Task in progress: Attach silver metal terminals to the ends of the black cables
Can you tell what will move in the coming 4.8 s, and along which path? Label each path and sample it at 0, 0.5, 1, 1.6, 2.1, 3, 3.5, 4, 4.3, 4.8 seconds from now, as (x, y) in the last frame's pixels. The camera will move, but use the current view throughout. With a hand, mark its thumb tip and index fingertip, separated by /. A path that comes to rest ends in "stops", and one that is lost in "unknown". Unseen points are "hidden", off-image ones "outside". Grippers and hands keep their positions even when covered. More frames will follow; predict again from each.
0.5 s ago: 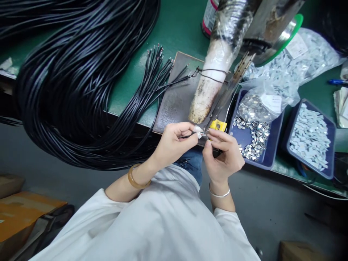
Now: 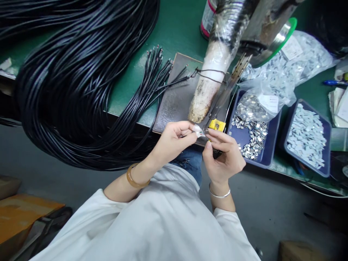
black cable ends: (188, 135) (187, 135) (189, 142) (185, 146) (186, 141) (188, 137) (163, 146) (104, 126) (170, 144) (190, 142)
silver metal terminal: (205, 133) (206, 131) (207, 138) (203, 144) (205, 137) (205, 135) hidden hidden hidden hidden
silver metal terminal: hidden hidden hidden hidden hidden hidden hidden hidden (255, 128) (213, 141)
left hand: (203, 135)/(199, 138) (202, 135)/(200, 138) (202, 143)/(204, 145) (196, 148)/(198, 148) (199, 141)/(199, 142) (199, 137)/(203, 138) (176, 143)/(180, 140) (104, 133)/(105, 125) (164, 156)/(170, 160) (211, 146)/(207, 148)
right hand: (206, 142)/(209, 145) (208, 141)/(210, 143) (208, 141)/(209, 141) (207, 144)/(205, 142) (207, 142)/(207, 142) (202, 140)/(204, 143) (262, 144)/(269, 140) (244, 129)/(245, 132) (252, 130)/(253, 134) (217, 143)/(219, 146)

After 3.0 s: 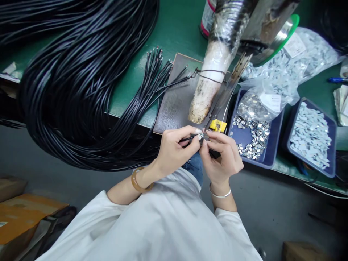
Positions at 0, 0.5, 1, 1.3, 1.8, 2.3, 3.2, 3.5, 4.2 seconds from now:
black cable ends: (188, 138) (163, 147) (105, 128) (170, 146) (190, 142) (189, 144) (184, 140) (184, 136) (187, 135)
silver metal terminal: hidden hidden hidden (256, 128) (213, 141) (206, 141) (212, 140) (206, 136) (205, 133)
left hand: (199, 138)/(203, 139) (176, 144)/(180, 141) (104, 135)/(106, 127) (163, 158)/(170, 162) (211, 147)/(208, 148) (204, 148)/(205, 148) (204, 143)/(201, 144) (202, 139)/(200, 142) (202, 136)/(197, 140)
right hand: (203, 141)/(205, 144) (264, 144)/(270, 140) (245, 129)/(246, 131) (253, 130)/(255, 134) (218, 144)/(220, 147) (208, 144)/(207, 144) (215, 149)/(215, 147) (211, 145)/(214, 145) (206, 141)/(207, 140)

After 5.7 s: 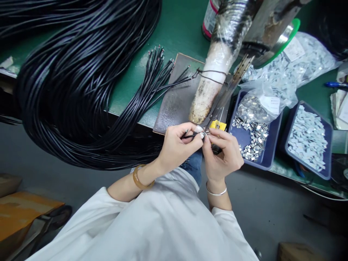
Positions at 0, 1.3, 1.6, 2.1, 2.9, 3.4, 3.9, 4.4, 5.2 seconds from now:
right hand: (206, 137)/(207, 137) (206, 141)/(208, 142) (204, 143)/(206, 145) (213, 149)/(215, 148) (207, 139)/(208, 140) (206, 141)/(209, 142) (207, 140)/(211, 142) (206, 141)/(209, 142) (207, 142)/(208, 144)

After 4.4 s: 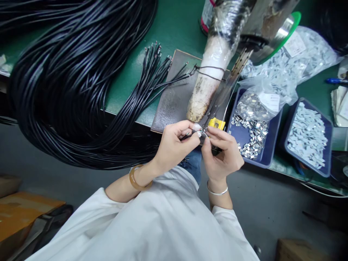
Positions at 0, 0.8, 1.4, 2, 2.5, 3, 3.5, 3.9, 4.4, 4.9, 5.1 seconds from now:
black cable ends: (186, 136) (186, 136) (186, 136) (185, 142) (183, 135) (186, 133) (184, 138) (184, 144) (181, 138) (185, 133) (185, 133)
silver metal terminal: (204, 131) (205, 131) (203, 133) (203, 140) (203, 134) (204, 129) (204, 134) (199, 142) (205, 135) (205, 130) (206, 130)
left hand: (200, 134)/(199, 136) (200, 136)/(199, 136) (200, 136)/(198, 137) (200, 143)/(197, 146) (200, 135)/(201, 136) (199, 132)/(202, 131) (196, 137)/(199, 138) (198, 145)/(199, 148) (199, 137)/(200, 138) (201, 133)/(202, 134) (201, 132)/(203, 132)
right hand: (205, 139)/(207, 141) (205, 140)/(206, 142) (204, 140)/(205, 142) (206, 142)/(206, 143) (203, 141)/(204, 142) (203, 137)/(204, 137) (207, 140)/(209, 141) (202, 143)/(201, 146) (215, 141)/(217, 140) (204, 136)/(205, 136) (204, 136)/(205, 136)

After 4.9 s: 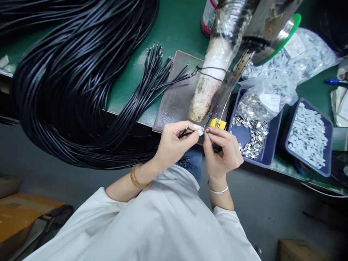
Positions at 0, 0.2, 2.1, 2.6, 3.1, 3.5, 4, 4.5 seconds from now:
black cable ends: (186, 133) (187, 133) hidden hidden hidden hidden hidden (188, 144)
silver metal terminal: hidden hidden hidden hidden hidden hidden (237, 131) (215, 142)

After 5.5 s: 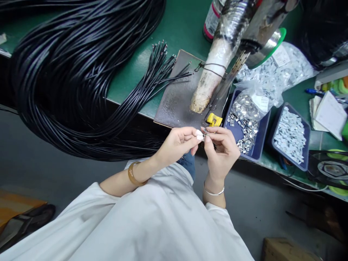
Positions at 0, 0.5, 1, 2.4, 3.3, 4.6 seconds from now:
black cable ends: (190, 137) (187, 130) (187, 128) (188, 126) (188, 125) (187, 129)
silver metal terminal: (205, 133) (204, 132) (203, 128) (204, 124) stops
left hand: (208, 139)/(200, 146) (203, 134)/(200, 135) (203, 130)/(202, 134) (201, 126)/(198, 130) (206, 127)/(205, 129) (201, 128)/(201, 130)

